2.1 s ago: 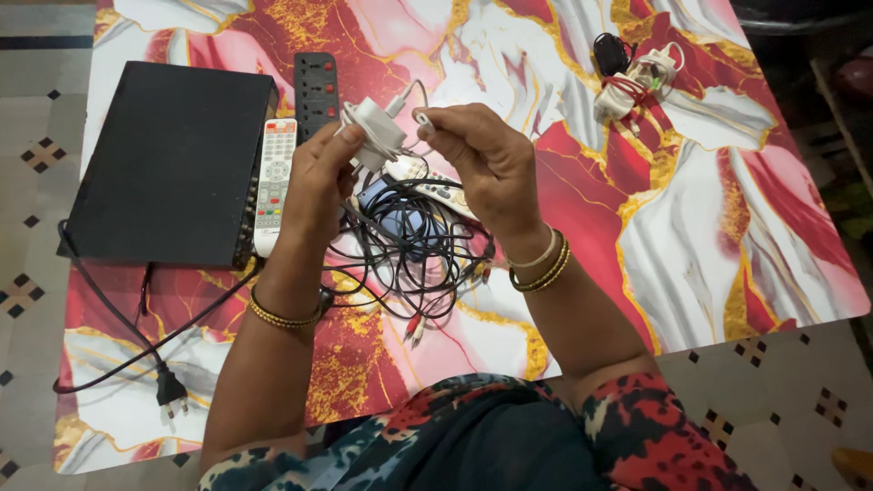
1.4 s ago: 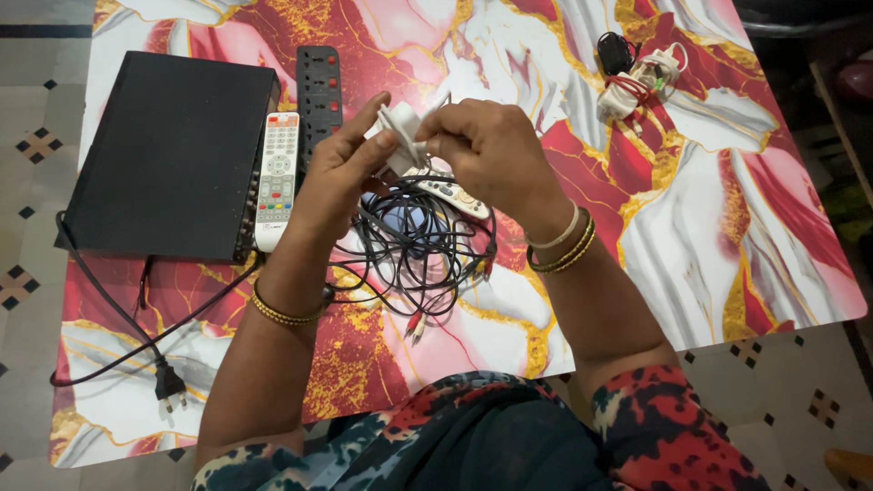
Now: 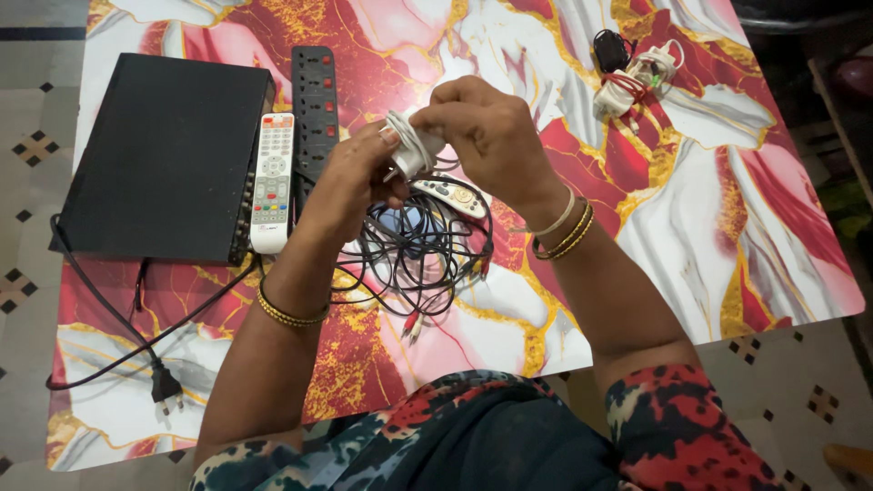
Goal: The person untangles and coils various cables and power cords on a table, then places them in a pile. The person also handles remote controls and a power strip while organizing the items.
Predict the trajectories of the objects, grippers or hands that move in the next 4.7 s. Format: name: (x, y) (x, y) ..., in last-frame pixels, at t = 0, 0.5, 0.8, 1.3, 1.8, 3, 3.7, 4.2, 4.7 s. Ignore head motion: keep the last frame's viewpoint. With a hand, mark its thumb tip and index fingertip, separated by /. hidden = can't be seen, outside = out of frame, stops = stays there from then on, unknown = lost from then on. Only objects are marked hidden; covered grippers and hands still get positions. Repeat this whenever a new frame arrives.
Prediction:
white charger with white cable: (413, 146) (425, 168) (430, 175) (432, 178) (443, 200) (419, 153) (419, 136) (439, 132) (501, 123)
left hand: (388, 132)/(415, 140) (401, 154)/(433, 157) (400, 159)/(432, 157) (404, 162)/(421, 140) (423, 181)/(428, 168) (396, 146)/(403, 124) (386, 114)/(394, 112) (422, 142)/(412, 106) (476, 141)/(465, 125)
right hand: (436, 122)/(417, 114) (438, 154)/(424, 116) (434, 151)/(432, 88) (446, 150)/(433, 114) (455, 166)/(441, 95) (486, 131)/(500, 86) (458, 130)/(446, 111) (493, 117)/(491, 109) (516, 131)/(519, 112)

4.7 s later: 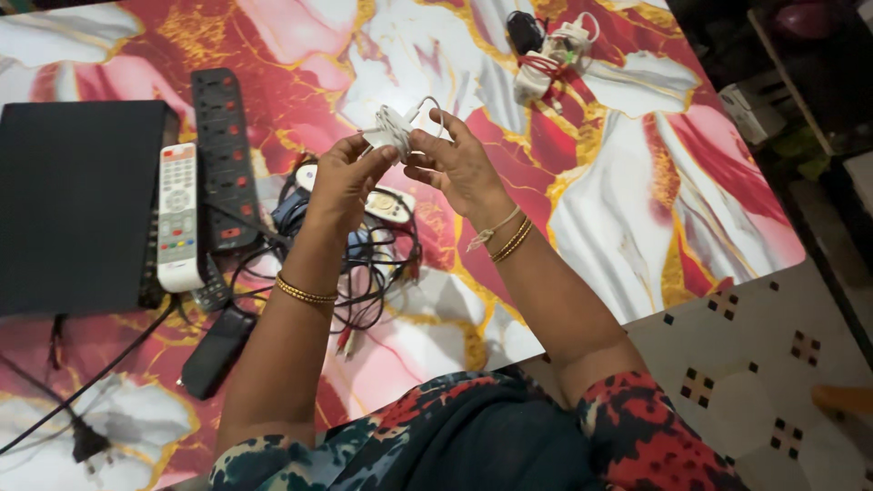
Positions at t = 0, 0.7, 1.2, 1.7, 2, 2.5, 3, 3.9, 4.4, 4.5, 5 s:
white charger with white cable: (393, 132) (446, 79) (457, 39) (470, 19) (472, 11) (476, 23) (470, 51) stops
thick black AV cable: (357, 266) (357, 266) (357, 266) (357, 266) (357, 266) (357, 266) (357, 266) (318, 234) (294, 245) (293, 248) (286, 255)
left hand: (385, 149)/(376, 133) (444, 100)/(432, 78) (456, 64)/(432, 56) (454, 49)/(439, 37) (457, 68)/(446, 46) (437, 82)/(430, 64) (359, 101)/(348, 95) (287, 195)/(272, 180) (243, 203)/(238, 188) (237, 206)/(234, 195) (252, 223)/(248, 209)
right hand: (421, 135)/(429, 113) (466, 88)/(477, 68) (473, 43)/(479, 42) (476, 48)/(465, 28) (472, 51)/(468, 26) (475, 64)/(475, 50) (403, 121)/(399, 93) (322, 196)/(323, 179) (305, 198)/(302, 191) (303, 199)/(301, 193) (295, 233)/(300, 223)

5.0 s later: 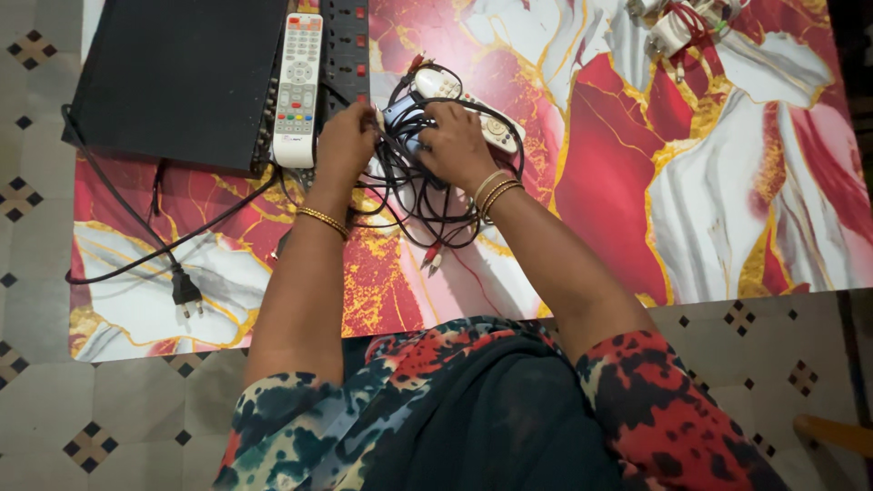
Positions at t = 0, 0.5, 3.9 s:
thick black AV cable: (413, 170) (413, 162) (375, 9)
right hand: (419, 151)/(425, 142) (416, 146)/(424, 139) outside

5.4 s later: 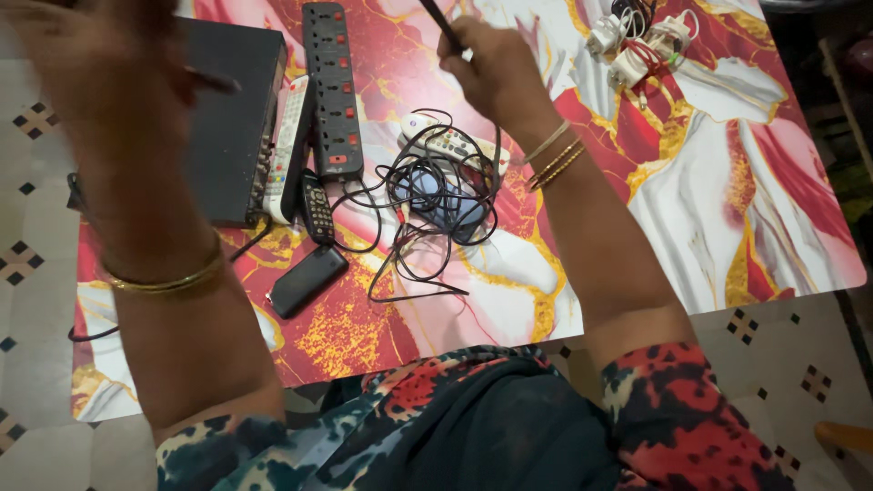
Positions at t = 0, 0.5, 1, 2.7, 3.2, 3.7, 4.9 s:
thick black AV cable: (439, 20) (482, 77) (356, 82) (402, 94) (465, 34) (401, 71) outside
thin tangled black cable with red and white plugs: (436, 198) (436, 198) (426, 159) (449, 202) stops
right hand: (442, 60)/(445, 51) (480, 37)/(479, 34) outside/(420, 2) unknown

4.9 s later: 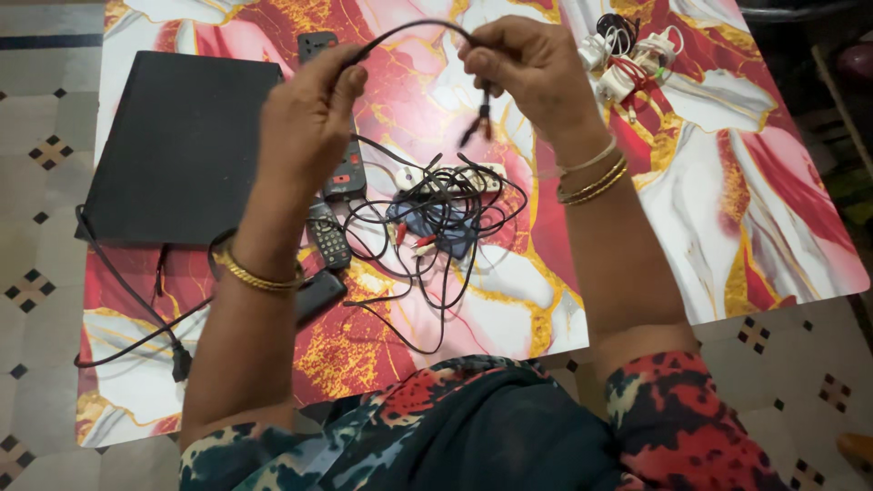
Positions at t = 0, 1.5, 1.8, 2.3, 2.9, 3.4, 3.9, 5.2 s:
thick black AV cable: (423, 25) (461, 91) (479, 102) (438, 120) (482, 83) (488, 66) (552, 38) (474, 68)
left hand: (361, 72)/(357, 55) (447, 140)/(438, 119) (431, 164)/(421, 152) (395, 116)/(383, 104) (411, 91)/(415, 60) (434, 146)/(431, 68) (419, 138)/(410, 133) (402, 87)/(389, 71)
right hand: (473, 58)/(467, 51) (491, 26)/(462, 48) outside/(536, 13) (430, 156)/(452, 120) (461, 92)/(444, 107) (448, 69)/(449, 75) (497, 24)/(514, 26) (436, 94)/(413, 67)

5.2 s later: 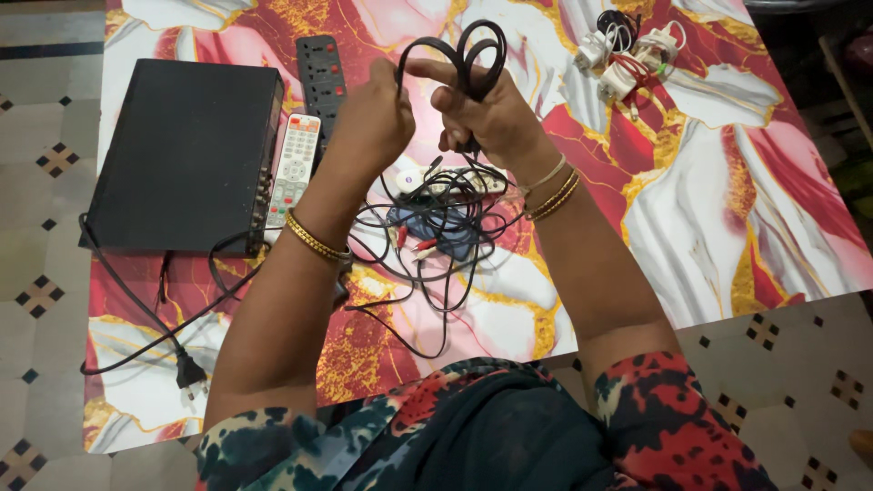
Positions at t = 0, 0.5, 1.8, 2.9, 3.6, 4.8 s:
thick black AV cable: (475, 68) (476, 50) (453, 109) (513, 76) (488, 81) (457, 128)
left hand: (403, 89)/(390, 73) (429, 100)/(414, 87) (408, 120)/(403, 116) (424, 83)/(406, 40) (446, 153)/(457, 114) (430, 107)/(418, 97)
right hand: (436, 95)/(414, 69) (432, 63)/(442, 48) (449, 156)/(460, 111) (488, 65)/(457, 72) (444, 111)/(454, 97) (436, 160)/(446, 140)

